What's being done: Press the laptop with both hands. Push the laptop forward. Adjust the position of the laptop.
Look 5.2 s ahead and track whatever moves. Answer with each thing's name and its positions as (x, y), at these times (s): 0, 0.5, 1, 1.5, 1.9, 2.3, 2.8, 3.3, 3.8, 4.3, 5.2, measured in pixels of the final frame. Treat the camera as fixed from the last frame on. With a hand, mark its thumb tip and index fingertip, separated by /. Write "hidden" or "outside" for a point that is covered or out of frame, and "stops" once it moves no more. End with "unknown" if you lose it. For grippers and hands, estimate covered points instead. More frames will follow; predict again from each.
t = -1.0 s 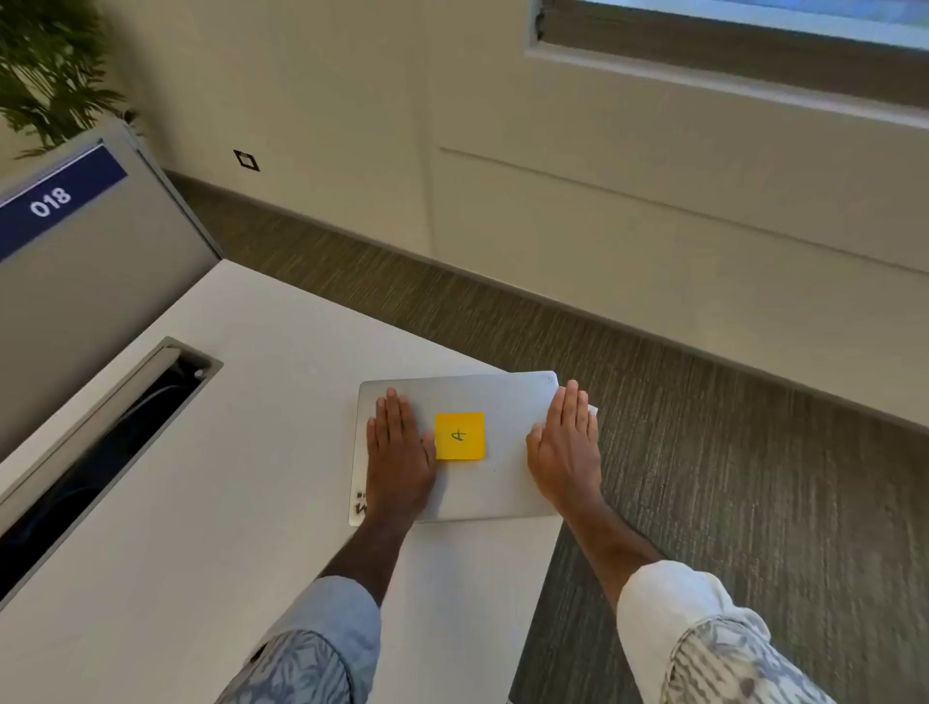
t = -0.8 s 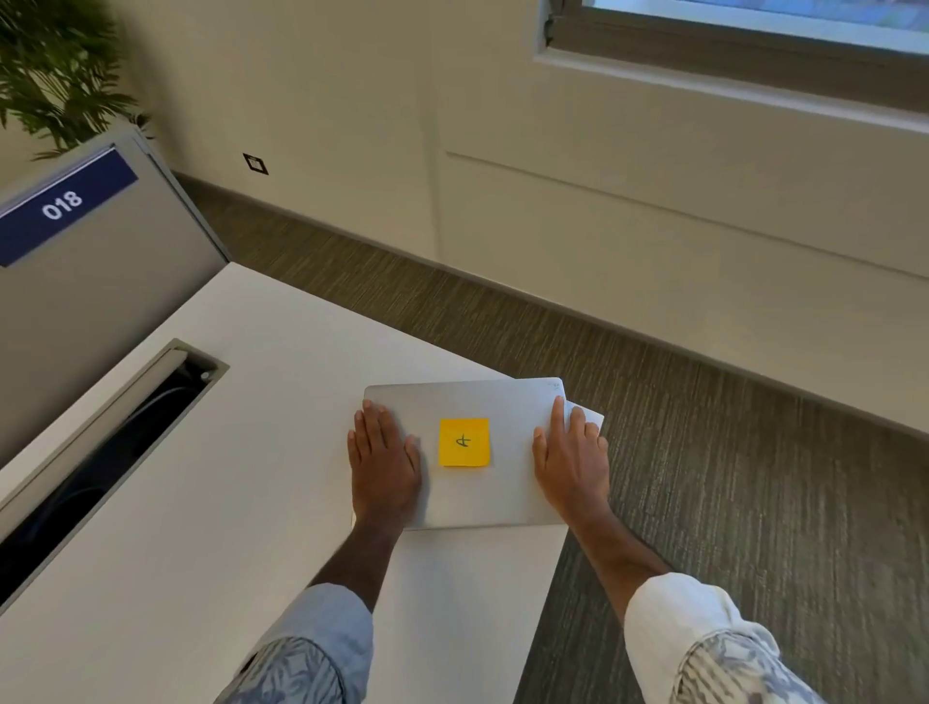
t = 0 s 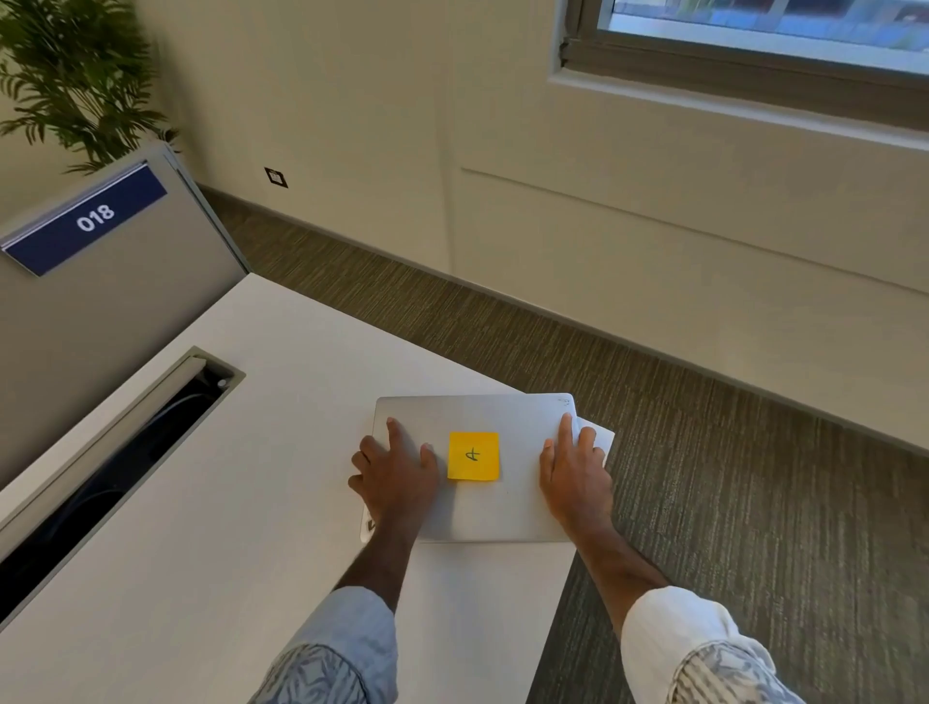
silver laptop with yellow sticky note: (473, 466) (477, 469) (472, 480) (434, 501) (386, 522) (316, 561) (202, 639) outside outside outside outside
left hand: (426, 450)/(392, 432) (418, 440)/(390, 416) (407, 448)/(381, 420) (363, 474)/(333, 444) (308, 504)/(276, 473) (228, 551)/(189, 524) (87, 653)/(34, 630) outside outside outside outside
right hand: (549, 444)/(571, 421) (553, 438)/(575, 412) (552, 442)/(574, 410) (512, 454)/(534, 417) (464, 466)/(485, 425) (393, 492)/(414, 443) (278, 549)/(304, 489) (142, 645)/(169, 571) outside/(107, 630) outside/(113, 645) outside/(115, 653)

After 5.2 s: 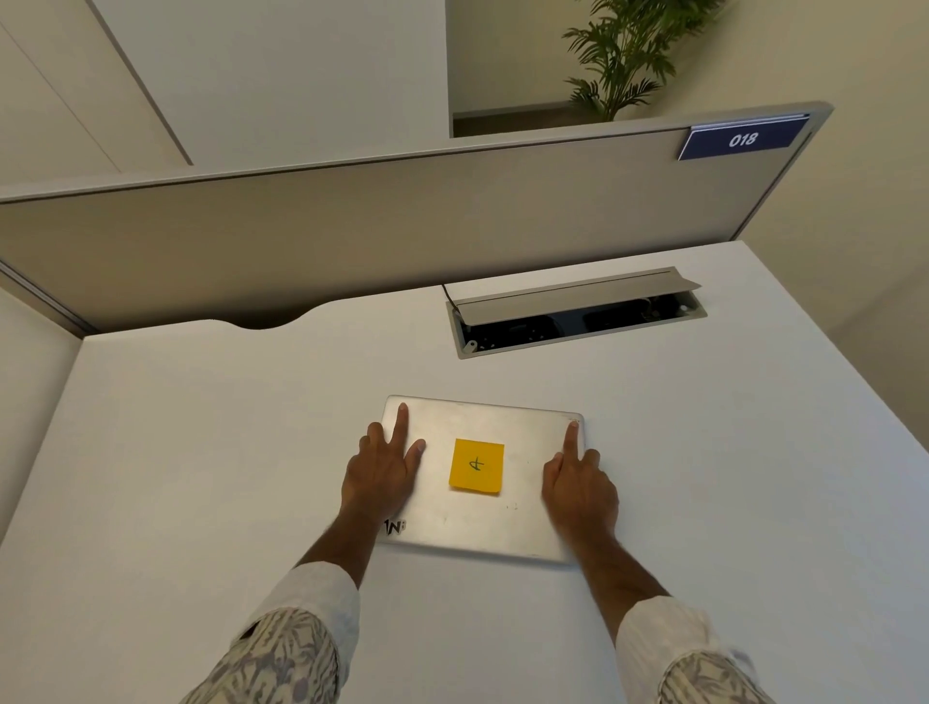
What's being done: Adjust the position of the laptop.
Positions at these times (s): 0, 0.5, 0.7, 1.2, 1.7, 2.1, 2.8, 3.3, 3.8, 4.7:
silver laptop with yellow sticky note: (478, 476) (478, 477) (478, 478) (479, 479) (479, 479) (479, 479) (478, 476) (479, 477) (460, 479) (457, 489)
left hand: (418, 442)/(398, 406) (417, 445)/(395, 407) (418, 447)/(395, 409) (424, 452)/(405, 410) (428, 449)/(410, 406) (429, 457)/(400, 419) (440, 451)/(399, 412) (442, 454)/(397, 407) (420, 464)/(364, 423) (414, 476)/(358, 440)
right hand: (559, 458)/(578, 427) (557, 461)/(578, 430) (555, 463)/(578, 432) (550, 465)/(579, 427) (540, 455)/(567, 414) (536, 468)/(570, 435) (545, 462)/(575, 437) (551, 452)/(579, 422) (528, 441)/(551, 404) (517, 452)/(540, 418)

